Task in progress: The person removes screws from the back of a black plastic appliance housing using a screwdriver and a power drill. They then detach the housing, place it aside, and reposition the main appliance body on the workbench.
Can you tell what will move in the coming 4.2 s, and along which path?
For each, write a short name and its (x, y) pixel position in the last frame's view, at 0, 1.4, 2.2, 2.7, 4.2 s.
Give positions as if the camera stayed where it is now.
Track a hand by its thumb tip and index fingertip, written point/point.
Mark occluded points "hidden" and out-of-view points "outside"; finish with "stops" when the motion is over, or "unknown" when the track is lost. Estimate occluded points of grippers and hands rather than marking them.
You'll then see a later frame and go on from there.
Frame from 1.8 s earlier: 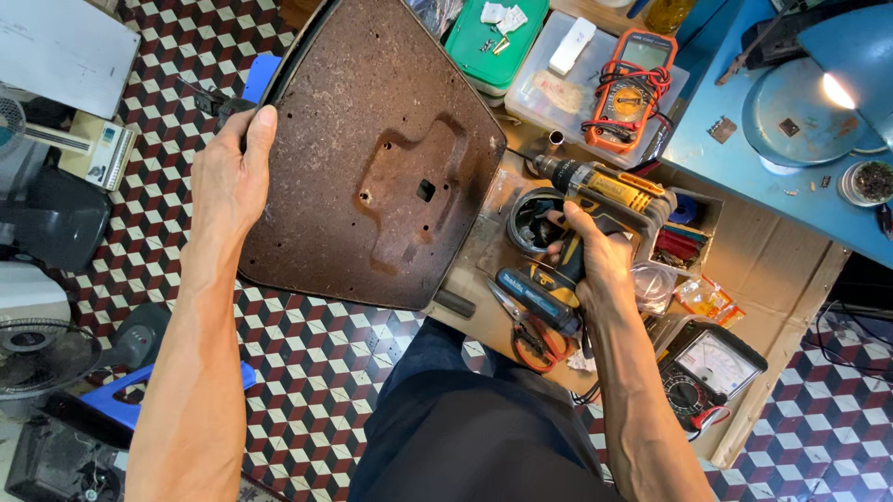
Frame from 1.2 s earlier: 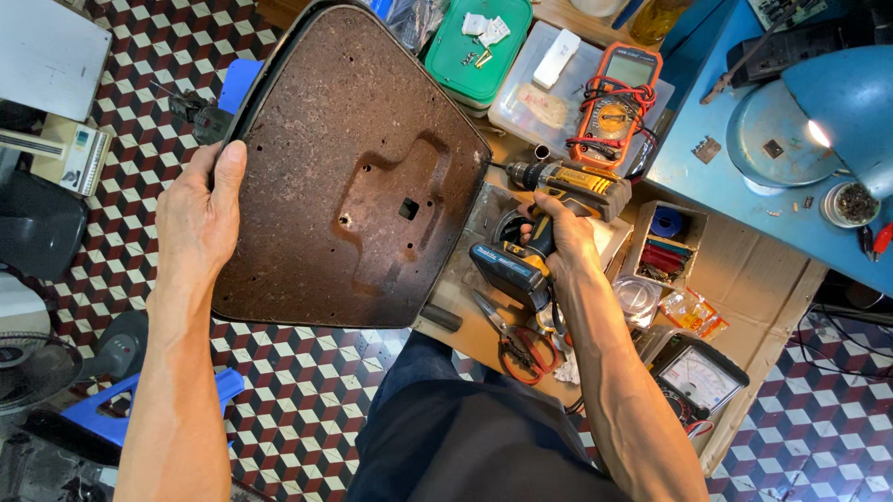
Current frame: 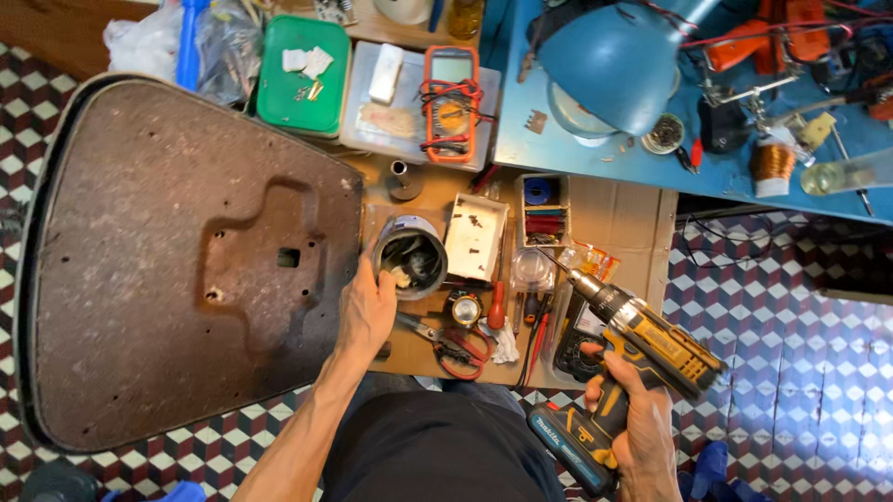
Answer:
yellow and black cordless drill: (635, 363) (445, 225) (438, 221) (438, 223) (446, 211)
black appliance base with rusty brown bottom plate: (193, 265) (213, 241) (213, 240) (214, 240) (197, 254)
open tin can of parts: (410, 258) (621, 229) stops
left hand: (384, 274)/(375, 255) (63, 246)/(5, 237) (43, 242)/(16, 234) (42, 241)/(16, 231) (352, 195)/(361, 176)
right hand: (615, 358)/(608, 345) (425, 230)/(419, 229) (421, 228)/(418, 226) (419, 232)/(418, 229) (427, 211)/(430, 218)

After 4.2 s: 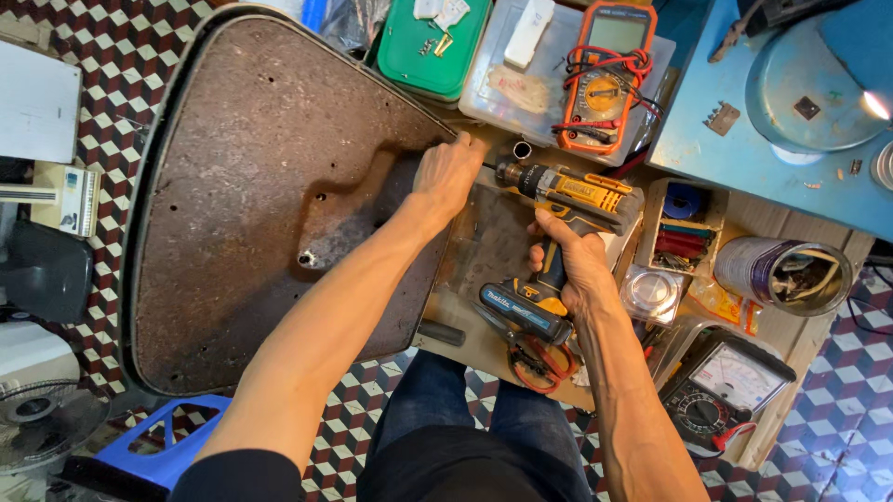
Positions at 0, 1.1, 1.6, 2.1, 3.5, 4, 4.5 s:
yellow and black cordless drill: (565, 216) (736, 444) (697, 438) (699, 418) (672, 413) hidden hidden
left hand: (455, 173)/(469, 153) (560, 231)/(562, 223) (488, 237)/(470, 231) (475, 221)/(474, 218) (485, 190)/(478, 183) (561, 70)/(554, 53) (542, 86)/(531, 88)
right hand: (543, 213)/(543, 220) (703, 437)/(706, 410) (659, 443)/(664, 413) (636, 434)/(635, 410) (616, 426)/(610, 404) unknown

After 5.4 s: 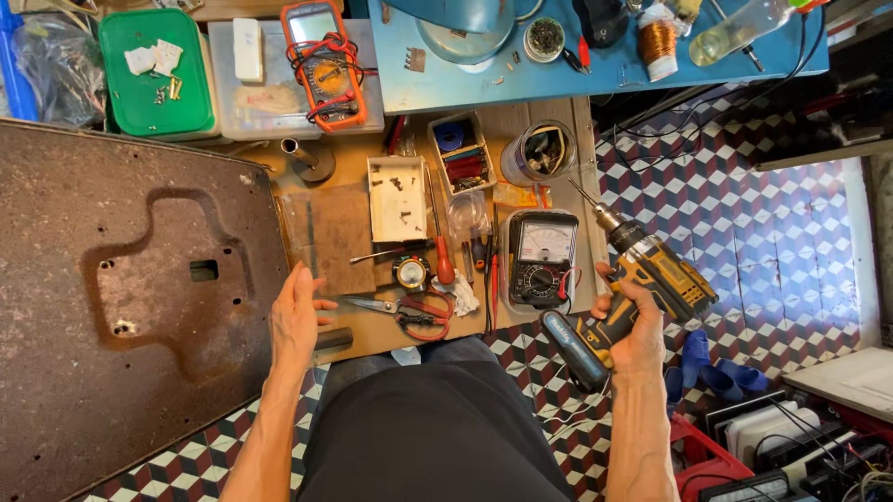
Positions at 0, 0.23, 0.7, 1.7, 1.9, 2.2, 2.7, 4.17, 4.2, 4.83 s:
yellow and black cordless drill: (642, 286) (674, 272) (609, 217) (558, 222) stops
black appliance base with rusty brown bottom plate: (119, 293) (119, 293) (119, 293) (119, 293) (125, 291) (128, 287) (124, 291) (96, 342) (99, 339) (103, 361)
left hand: (301, 272)/(301, 261) (305, 285)/(300, 275) (306, 323)/(293, 322) outside outside outside outside outside outside outside
right hand: (625, 283)/(624, 265) (659, 266)/(651, 255) (599, 222)/(585, 227) (235, 291)/(237, 290) (199, 267)/(206, 275) (196, 255)/(206, 269) (164, 258)/(194, 272) (311, 316)/(307, 315) (313, 323)/(307, 321) (299, 381)/(287, 358)

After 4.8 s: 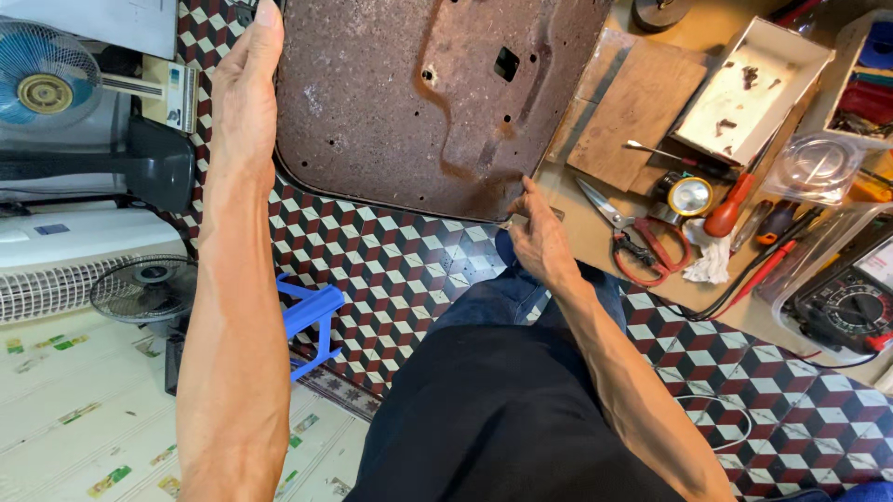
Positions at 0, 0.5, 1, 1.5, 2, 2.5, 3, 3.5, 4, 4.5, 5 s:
yellow and black cordless drill: outside outside outside outside outside outside (655, 331) (610, 310) stops
black appliance base with rusty brown bottom plate: (426, 84) (420, 98) (435, 98) (480, 105) (480, 105) (460, 140) (434, 160) (418, 160) (417, 157) stops
left hand: (266, 26)/(286, 9) (267, 32)/(278, 20) (276, 23)/(276, 13) (327, 171)/(300, 128) (517, 268)/(466, 253) (513, 218)/(480, 209) (512, 222)/(480, 203) (509, 223)/(475, 205) (509, 224)/(481, 206) (508, 223)/(476, 204) (508, 222)/(473, 204)
right hand: (515, 228)/(517, 199) (499, 271)/(495, 254) (497, 263)/(499, 243) outside outside outside (629, 326)/(628, 308) (588, 308)/(585, 298) stops

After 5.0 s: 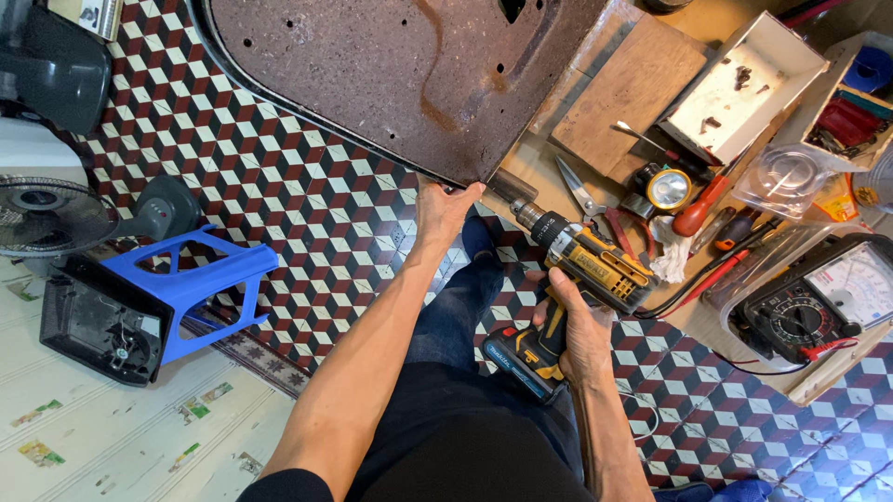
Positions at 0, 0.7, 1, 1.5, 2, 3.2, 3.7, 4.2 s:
yellow and black cordless drill: (579, 282) (584, 276) (588, 275) (587, 277) (652, 322) hidden hidden hidden
black appliance base with rusty brown bottom plate: (395, 59) (397, 59) (397, 56) (412, 9) stops
left hand: (480, 184)/(443, 159) (478, 188)/(447, 162) (480, 194)/(442, 170) (479, 179)/(489, 187) (518, 190)/(526, 190) (563, 193)/(557, 194) (502, 195)/(491, 184) (314, 126)/(201, 102)
right hand: (553, 278)/(550, 270) (557, 270)/(554, 271) (566, 272)/(562, 271) (563, 268)/(558, 268) (629, 316)/(617, 300) unknown

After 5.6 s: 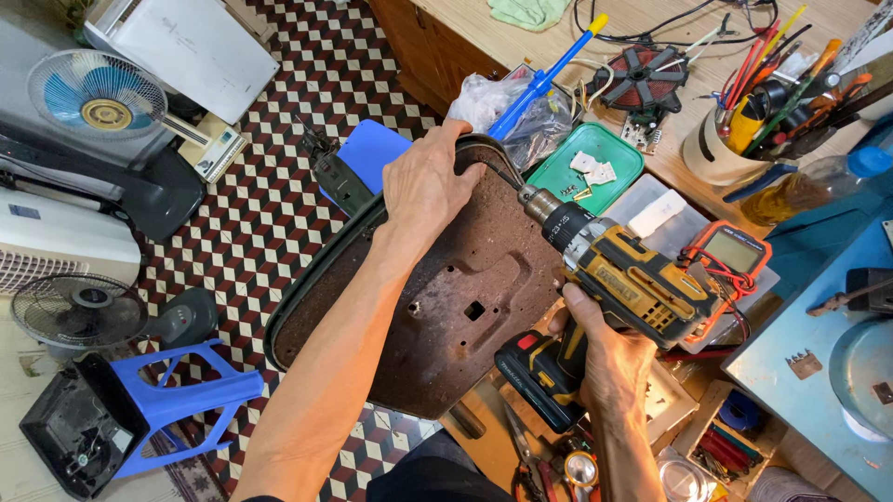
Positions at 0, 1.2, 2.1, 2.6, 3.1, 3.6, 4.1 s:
yellow and black cordless drill: (614, 296) (613, 274) (631, 404) outside outside outside hidden
black appliance base with rusty brown bottom plate: (426, 293) (430, 294) (422, 270) (426, 283) (426, 283) (426, 283) (433, 289)
left hand: (479, 170)/(462, 131) (483, 174)/(463, 128) (517, 194)/(517, 186) (645, 433)/(652, 411) (526, 489)/(532, 449) (347, 500)/(349, 457) (248, 351)/(250, 311)
right hand: (571, 293)/(582, 280) (561, 271)/(574, 260) (595, 424)/(604, 404) outside outside outside (472, 308)/(471, 317)

